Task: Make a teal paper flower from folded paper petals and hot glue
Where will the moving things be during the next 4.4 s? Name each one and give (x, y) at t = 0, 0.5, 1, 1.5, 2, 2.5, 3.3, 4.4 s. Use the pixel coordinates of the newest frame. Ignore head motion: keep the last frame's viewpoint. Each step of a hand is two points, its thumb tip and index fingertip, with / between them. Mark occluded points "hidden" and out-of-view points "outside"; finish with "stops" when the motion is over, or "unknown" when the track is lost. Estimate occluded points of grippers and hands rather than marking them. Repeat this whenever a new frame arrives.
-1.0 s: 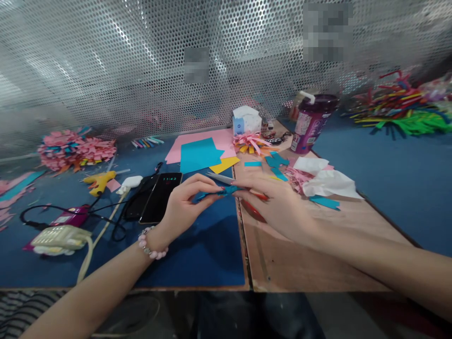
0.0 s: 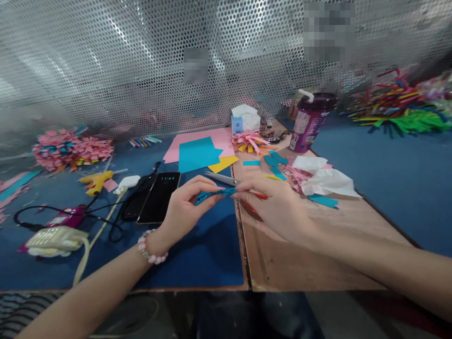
teal folded paper flower: (228, 192) (226, 187) (225, 186) (226, 187) (226, 187) (225, 192) (226, 209) (233, 229)
left hand: (221, 198)/(222, 193) (221, 192)/(219, 189) (221, 190)/(220, 187) (223, 191)/(221, 189) (224, 193)/(221, 190) (224, 196)/(222, 193) (223, 214)/(228, 207) (225, 226)/(233, 226)
right hand: (237, 191)/(235, 197) (232, 190)/(232, 191) (229, 191)/(227, 198) (230, 192)/(231, 203) (230, 193)/(234, 205) (232, 197)/(231, 194) (237, 210)/(232, 211) (240, 228)/(233, 226)

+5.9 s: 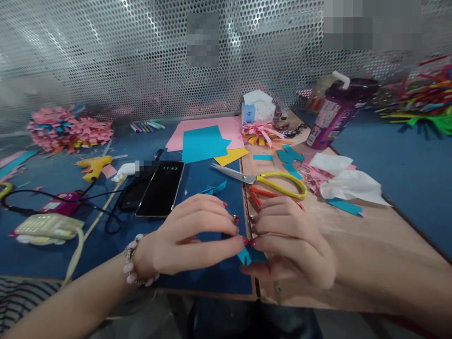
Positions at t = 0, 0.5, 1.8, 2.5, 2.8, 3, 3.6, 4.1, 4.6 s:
teal folded paper flower: (249, 253) (241, 232) (239, 253) (245, 297) (246, 295) (249, 294) (242, 288) (251, 274) (243, 266)
left hand: (234, 244)/(241, 247) (235, 235)/(245, 227) (236, 253)/(244, 249) (240, 291)/(241, 282) (243, 286)/(242, 280) (243, 288)/(242, 279) (245, 302)/(241, 271) (240, 280)/(247, 262) (235, 263)/(240, 258)
right hand: (246, 264)/(252, 244) (253, 234)/(247, 233) (254, 255)/(247, 254) (261, 321)/(248, 299) (262, 316)/(249, 292) (267, 317)/(248, 283) (256, 290)/(248, 290) (258, 286)/(262, 283) (250, 266)/(250, 266)

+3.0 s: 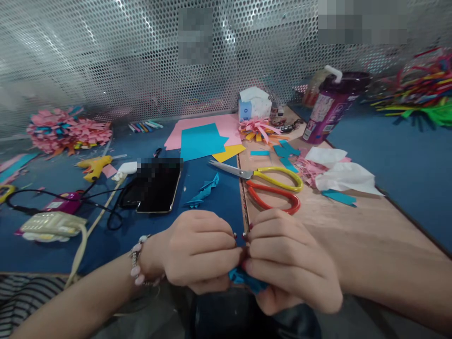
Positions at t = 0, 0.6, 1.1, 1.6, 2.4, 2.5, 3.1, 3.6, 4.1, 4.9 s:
teal folded paper flower: (244, 277) (238, 272) (246, 259) (239, 253) (240, 247) (240, 247) (234, 243) (234, 241) (232, 240) (234, 227)
left hand: (239, 272)/(239, 265) (240, 283)/(237, 258) (236, 264)/(242, 249) (232, 252)/(237, 246) (233, 246)/(237, 245) (233, 246)/(236, 247) (230, 243)/(224, 253) (230, 242)/(222, 251) (231, 244)/(224, 252) (236, 228)/(236, 224)
right hand: (259, 295)/(243, 267) (251, 274)/(243, 273) (253, 270)/(255, 265) (246, 253)/(245, 252) (247, 250)/(249, 249) (247, 249)/(247, 248) (243, 246)/(246, 244) (244, 246)/(244, 240) (248, 246)/(245, 243) (245, 226)/(245, 229)

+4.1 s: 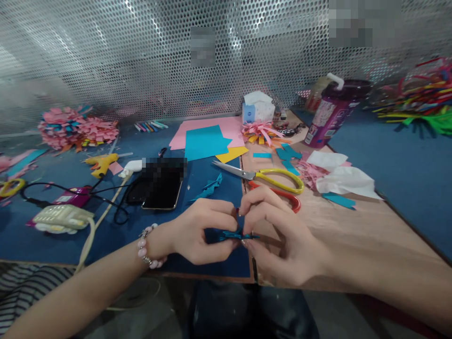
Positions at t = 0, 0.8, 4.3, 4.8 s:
teal folded paper flower: (235, 235) (238, 223) (242, 187) (247, 182)
left hand: (233, 239)/(227, 246) (239, 224)/(239, 221) unknown
right hand: (250, 241)/(248, 237) (248, 222)/(248, 225) (247, 192)/(246, 191) (254, 194)/(250, 186)

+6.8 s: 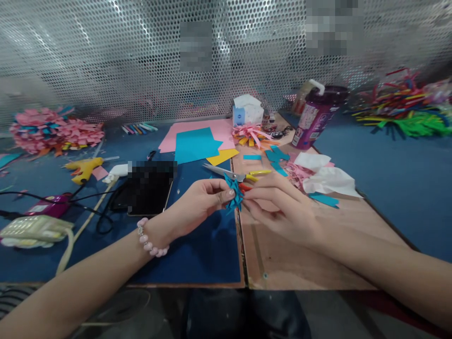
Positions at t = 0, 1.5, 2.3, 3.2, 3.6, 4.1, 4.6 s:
teal folded paper flower: (234, 194) (236, 195) (235, 198) (234, 199) (234, 198) (234, 197) (230, 184)
left hand: (240, 194)/(230, 198) (241, 196)/(231, 198) (240, 198)/(237, 202) (240, 203)/(239, 201) (240, 203)/(237, 202) (240, 203)/(236, 201) (234, 183)/(230, 179)
right hand: (247, 198)/(244, 197) (250, 199)/(246, 200) (251, 202)/(247, 205) (250, 202)/(247, 207) (251, 200)/(247, 205) (253, 197)/(250, 203) (263, 158)/(258, 177)

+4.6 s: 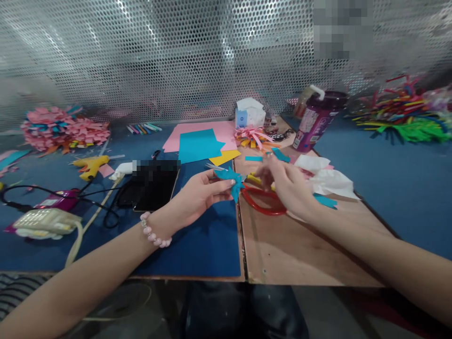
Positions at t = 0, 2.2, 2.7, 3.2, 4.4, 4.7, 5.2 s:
teal folded paper flower: (232, 183) hidden (217, 160) (185, 143) (191, 153) stops
yellow hot glue gun: (92, 166) hidden (246, 155) hidden (242, 180) (239, 182) (236, 189)
right hand: (265, 159)/(259, 177) (231, 186)/(220, 180) (218, 149)/(210, 160) unknown

